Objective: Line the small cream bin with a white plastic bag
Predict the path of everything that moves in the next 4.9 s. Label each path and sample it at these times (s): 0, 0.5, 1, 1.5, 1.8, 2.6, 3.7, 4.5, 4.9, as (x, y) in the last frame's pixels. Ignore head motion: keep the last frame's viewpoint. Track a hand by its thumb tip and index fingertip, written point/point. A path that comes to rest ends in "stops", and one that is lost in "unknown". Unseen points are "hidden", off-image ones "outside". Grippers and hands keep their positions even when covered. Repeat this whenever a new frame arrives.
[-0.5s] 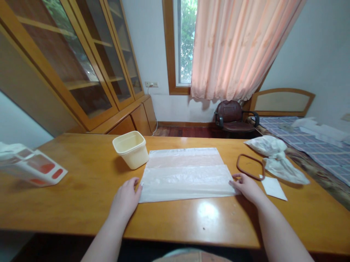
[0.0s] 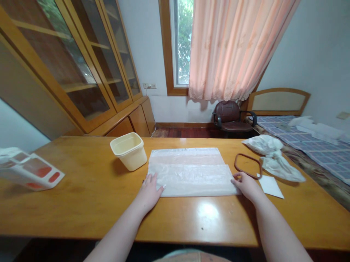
left hand: (162, 185)/(155, 174) (167, 197)/(166, 180) (166, 204)/(166, 188) (172, 184)/(171, 169) (174, 188)/(172, 170) (175, 188)/(173, 172) (154, 188)/(149, 171) (136, 203)/(140, 202) (138, 203)/(140, 197)
right hand: (233, 180)/(234, 178) (232, 178)/(233, 176) (231, 183)/(231, 178) (231, 183)/(231, 178) (229, 183)/(231, 178) (182, 184)/(185, 169) (216, 176)/(223, 164) (239, 195)/(233, 193) (240, 193)/(235, 192)

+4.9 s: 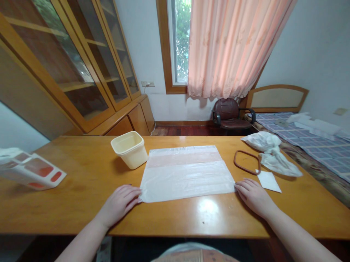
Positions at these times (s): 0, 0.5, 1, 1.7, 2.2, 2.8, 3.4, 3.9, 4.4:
flat white plastic bag: (185, 173) (186, 171) (184, 165) (189, 167) (190, 161) (194, 161) (189, 161) stops
left hand: (140, 200)/(142, 194) (141, 190)/(141, 188) (135, 184)/(136, 182) (145, 154)/(144, 150) (159, 147)/(157, 143) (167, 149)/(168, 146) (181, 169)/(176, 159) (175, 166)/(169, 157) (171, 165)/(163, 157)
right hand: (239, 189)/(234, 188) (227, 198)/(224, 188) (235, 183)/(228, 182) (234, 157)/(232, 159) (223, 151)/(224, 154) (224, 152)/(225, 155) (222, 149)/(223, 151) (221, 154)/(223, 151) (221, 153)/(221, 151)

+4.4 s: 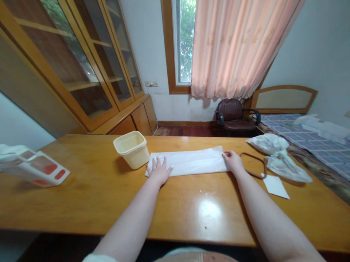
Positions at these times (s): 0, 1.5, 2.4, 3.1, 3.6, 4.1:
flat white plastic bag: (190, 162) (187, 162) (188, 163) (187, 162) (188, 163) (200, 162)
left hand: (172, 166)/(165, 157) (172, 160)/(169, 152) (166, 160)/(155, 151) (152, 170)/(142, 169) (152, 170)/(145, 162) (171, 161)/(173, 151)
right hand: (224, 155)/(224, 153) (199, 158)/(202, 151) (210, 156)/(219, 150) (190, 169)/(197, 157) (179, 180)/(184, 166) (176, 180)/(181, 162)

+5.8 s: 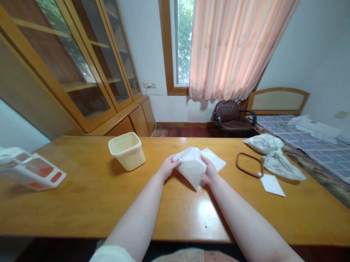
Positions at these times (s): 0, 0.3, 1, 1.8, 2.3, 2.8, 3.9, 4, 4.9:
left hand: (181, 160)/(183, 156) (178, 155)/(177, 151) (187, 164)/(186, 154) (190, 172)/(188, 156) (190, 171)/(188, 154) (184, 170)/(181, 164) (183, 180)/(186, 166) (184, 174)/(184, 162) (201, 184)/(199, 168)
right hand: (201, 156)/(191, 157) (192, 160)/(189, 160) (205, 164)/(204, 164) (202, 161)/(204, 154) (207, 161)/(210, 153) (208, 176)/(211, 171) (208, 178)/(210, 170) (209, 178)/(210, 170) (193, 162)/(193, 155)

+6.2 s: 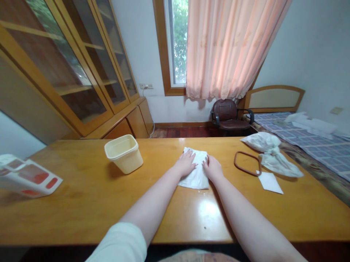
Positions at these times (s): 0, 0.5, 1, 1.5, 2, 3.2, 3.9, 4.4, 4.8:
flat white plastic bag: (195, 169) (193, 169) (194, 171) (181, 157) (181, 156) stops
small white card: (270, 183) (270, 183) (270, 183) (270, 183) (270, 183) (268, 183) (217, 159) (184, 153) (183, 155)
left hand: (196, 167)/(196, 156) (190, 155)/(186, 149) (192, 159)/(190, 152) (176, 149)/(175, 140) (175, 142)/(169, 132) (178, 163)/(176, 157) (184, 166)/(185, 159) (180, 162)/(178, 151) (180, 160)/(180, 150)
right hand: (204, 162)/(206, 156) (203, 162)/(207, 156) (205, 160)/(206, 156) (205, 161)/(206, 156) (204, 161)/(205, 157) (264, 183)/(272, 186) (216, 164)/(219, 159) (188, 162)/(191, 153) (186, 162)/(185, 155)

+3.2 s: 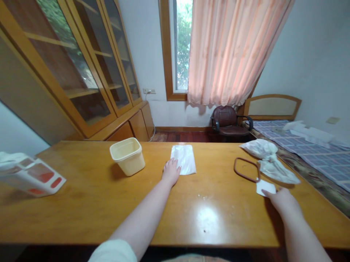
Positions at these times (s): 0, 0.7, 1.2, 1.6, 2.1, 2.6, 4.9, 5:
small white card: (266, 188) (217, 163) (186, 157) (184, 159) (184, 160) (195, 161) stops
small cream bin: (129, 156) (129, 156) (129, 156) (129, 156) (129, 156) (129, 156) (153, 149) (154, 148)
crumpled white plastic bag: (278, 170) (278, 170) (278, 170) (278, 170) (278, 170) (278, 170) (268, 166) (268, 165)
left hand: (179, 167)/(177, 161) (185, 169)/(186, 163) (181, 166)/(179, 155) (181, 163)/(182, 154) (181, 169)/(177, 160) (180, 169)/(177, 160) (154, 152)/(154, 150) (156, 151)/(154, 146)
right hand: (262, 188)/(270, 192) (216, 168)/(218, 164) (189, 166)/(192, 157) (187, 166)/(186, 159) (187, 166)/(189, 159) (193, 166)/(194, 161) (266, 150)/(270, 156) (268, 152)/(269, 156)

